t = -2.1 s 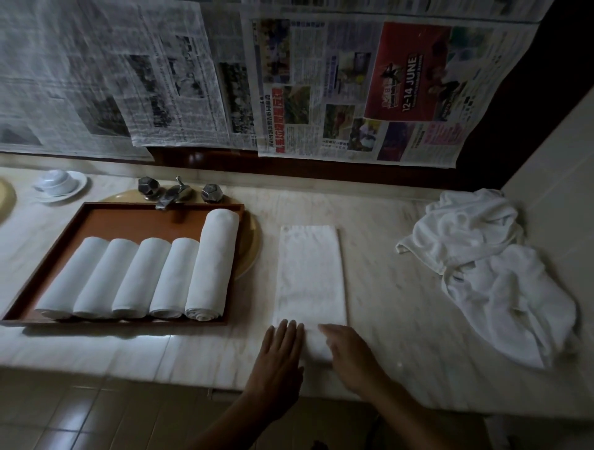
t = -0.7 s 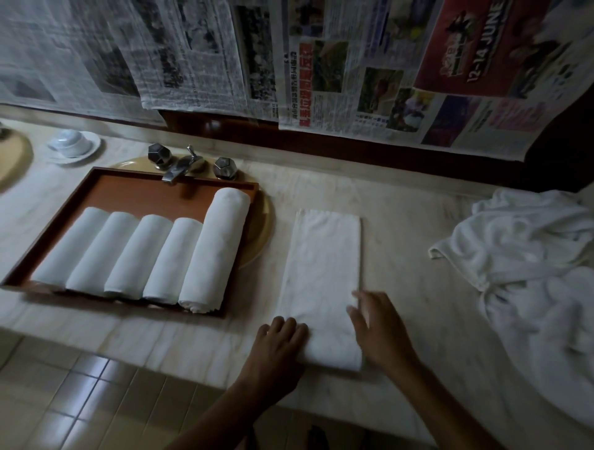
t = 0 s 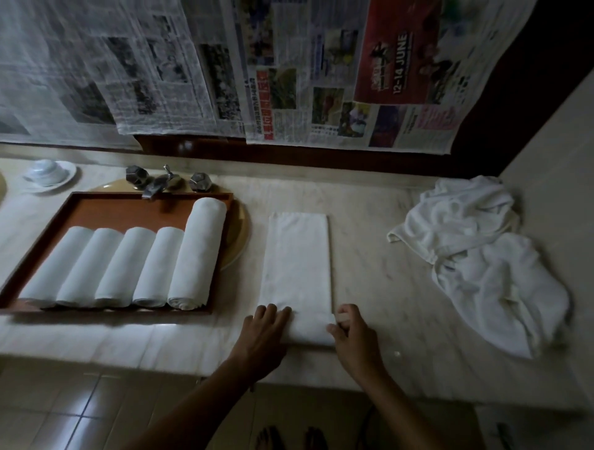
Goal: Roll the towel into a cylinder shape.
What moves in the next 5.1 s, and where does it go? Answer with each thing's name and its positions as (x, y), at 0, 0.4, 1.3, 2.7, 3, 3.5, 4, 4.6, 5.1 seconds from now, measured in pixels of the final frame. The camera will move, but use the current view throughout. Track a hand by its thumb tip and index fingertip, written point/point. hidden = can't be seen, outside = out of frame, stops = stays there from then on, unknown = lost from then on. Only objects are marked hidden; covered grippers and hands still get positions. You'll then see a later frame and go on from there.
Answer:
white hand towel: (299, 281) (295, 279) (287, 303) (283, 317) (283, 312) (284, 303) (282, 331) (278, 317) (272, 314)
left hand: (289, 346)/(290, 309) (273, 341)/(281, 309) (264, 332)/(260, 333) (266, 337)/(265, 332) (268, 326)/(264, 328) (269, 367)/(275, 318) (273, 372)/(280, 329) (263, 333)/(247, 309) (256, 313)/(247, 316)
right hand: (330, 325)/(336, 313) (329, 352)/(320, 313) (322, 344)/(324, 325) (301, 339)/(304, 327) (292, 363)/(288, 335) (298, 338)/(291, 297) (292, 364)/(292, 320) (295, 349)/(281, 297) (286, 334)/(281, 299)

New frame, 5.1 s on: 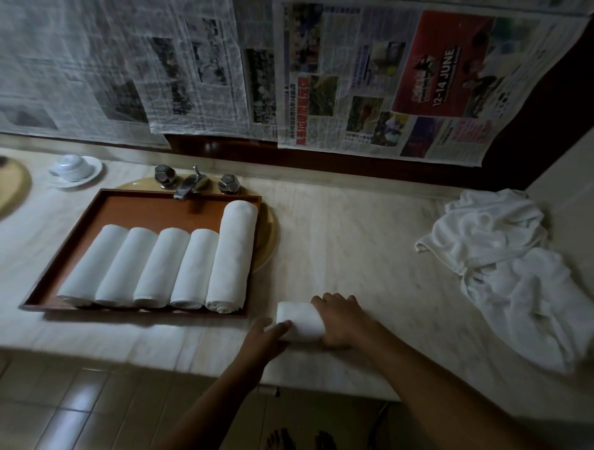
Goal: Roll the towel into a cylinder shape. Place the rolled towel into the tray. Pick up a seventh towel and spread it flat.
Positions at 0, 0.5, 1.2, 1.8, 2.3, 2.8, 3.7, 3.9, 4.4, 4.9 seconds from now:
white hand towel: (311, 321) (295, 324) (273, 271) (93, 242) (63, 266) (54, 265) (64, 259) stops
left hand: (295, 320)/(280, 322) (286, 311)/(277, 301) (245, 266)/(235, 248) (85, 278)/(40, 246) (34, 275)/(30, 279) (37, 292)/(28, 281) (39, 270)/(33, 252) (87, 253)/(82, 235) (299, 276)/(301, 263) (444, 299)/(457, 293)
right hand: (322, 341)/(315, 306) (290, 343)/(311, 291) (297, 249)/(299, 236) (106, 204)/(109, 196) (43, 222)/(85, 216) (49, 238)/(71, 226) (119, 243)/(122, 229) (176, 256)/(177, 244) (371, 326)/(371, 309) (540, 367)/(551, 354)

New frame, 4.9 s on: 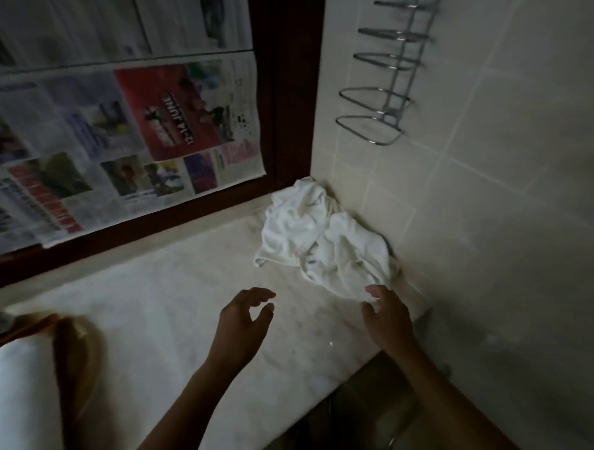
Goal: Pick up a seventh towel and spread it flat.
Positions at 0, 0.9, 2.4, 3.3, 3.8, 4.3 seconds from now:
white hand towel: (351, 260) (397, 298) (277, 427) (221, 435) outside (219, 434)
left hand: (270, 308)/(275, 297) (371, 246)/(368, 224) (257, 382)/(271, 376) (146, 409)/(164, 406) outside outside
right hand: (364, 307)/(366, 292) (411, 219)/(405, 214) (255, 447)/(246, 390) (192, 439)/(187, 420) (191, 438)/(206, 417) (245, 369)/(243, 370)

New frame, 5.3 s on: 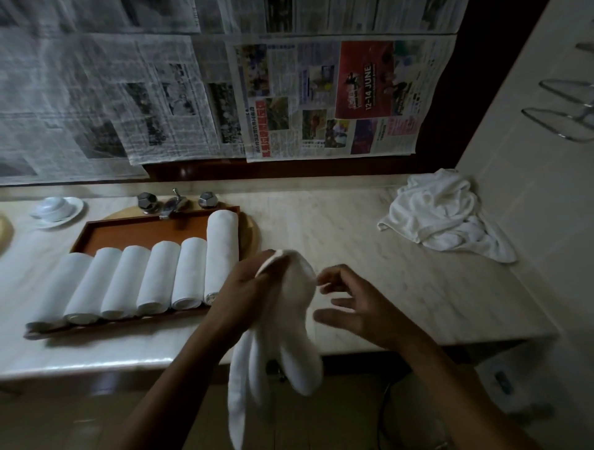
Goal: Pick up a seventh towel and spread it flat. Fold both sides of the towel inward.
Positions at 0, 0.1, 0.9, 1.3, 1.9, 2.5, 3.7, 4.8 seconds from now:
white hand towel: (276, 334) (275, 343) (327, 349) (338, 301) (326, 257) (323, 259) (324, 280) (324, 280)
left hand: (278, 255)/(291, 270) (289, 265)/(307, 270) (256, 313)/(264, 319) (273, 233)/(274, 242) (295, 191)/(283, 183) (285, 200)/(276, 192) (286, 277)/(277, 263) (307, 310)/(299, 287)
right hand: (313, 313)/(315, 287) (291, 323)/(294, 284) (393, 321)/(415, 322) (385, 237)/(404, 248) (350, 200)/(357, 187) (345, 197)/(348, 190) (375, 269)/(379, 254) (357, 294)/(360, 275)

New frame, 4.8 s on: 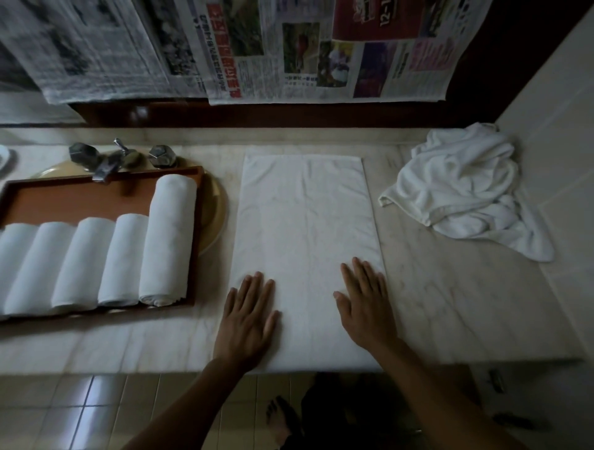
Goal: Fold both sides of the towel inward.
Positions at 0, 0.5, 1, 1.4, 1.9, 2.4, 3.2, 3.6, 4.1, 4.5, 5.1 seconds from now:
white hand towel: (304, 264) (304, 264) (304, 264) (304, 266) (306, 259) (295, 241) (292, 246) (293, 248) (288, 248) (289, 244) (287, 252)
left hand: (274, 312)/(268, 281) (307, 288)/(301, 269) (379, 254)/(367, 236) (391, 238)/(368, 238) (363, 217)/(366, 229) (271, 222)/(279, 228) (249, 235)/(245, 242) (253, 237)/(248, 243) (247, 253)/(241, 261) (249, 251)/(246, 256) (242, 294)/(238, 306)
right hand: (340, 294)/(347, 268) (360, 255)/(359, 246) (361, 163)/(363, 156) (355, 153)/(359, 156) (354, 151)/(351, 146) (278, 142)/(283, 145) (268, 157)/(279, 161) (272, 193)/(266, 180) (272, 185)/(265, 173) (266, 220)/(260, 204) (266, 211)/(258, 196)

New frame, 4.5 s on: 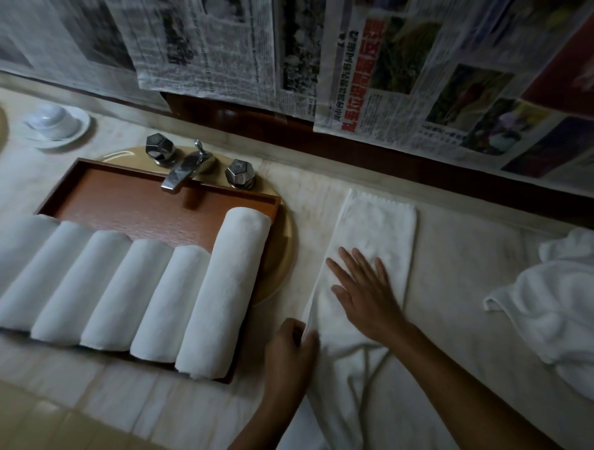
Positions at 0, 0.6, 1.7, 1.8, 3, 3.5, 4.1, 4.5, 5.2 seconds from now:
white hand towel: (353, 315) (347, 325) (337, 350) (336, 350) (341, 344) (339, 354) (337, 364) (341, 365) (345, 345)
left hand: (313, 332)/(308, 340) (290, 383)/(281, 399) outside outside outside outside outside outside/(325, 408) (346, 332)/(349, 297)
right hand: (336, 286)/(334, 260) (340, 276)/(335, 252) (327, 329)/(322, 299) (326, 329)/(321, 299) outside outside outside outside/(360, 430) (367, 326)/(382, 299)

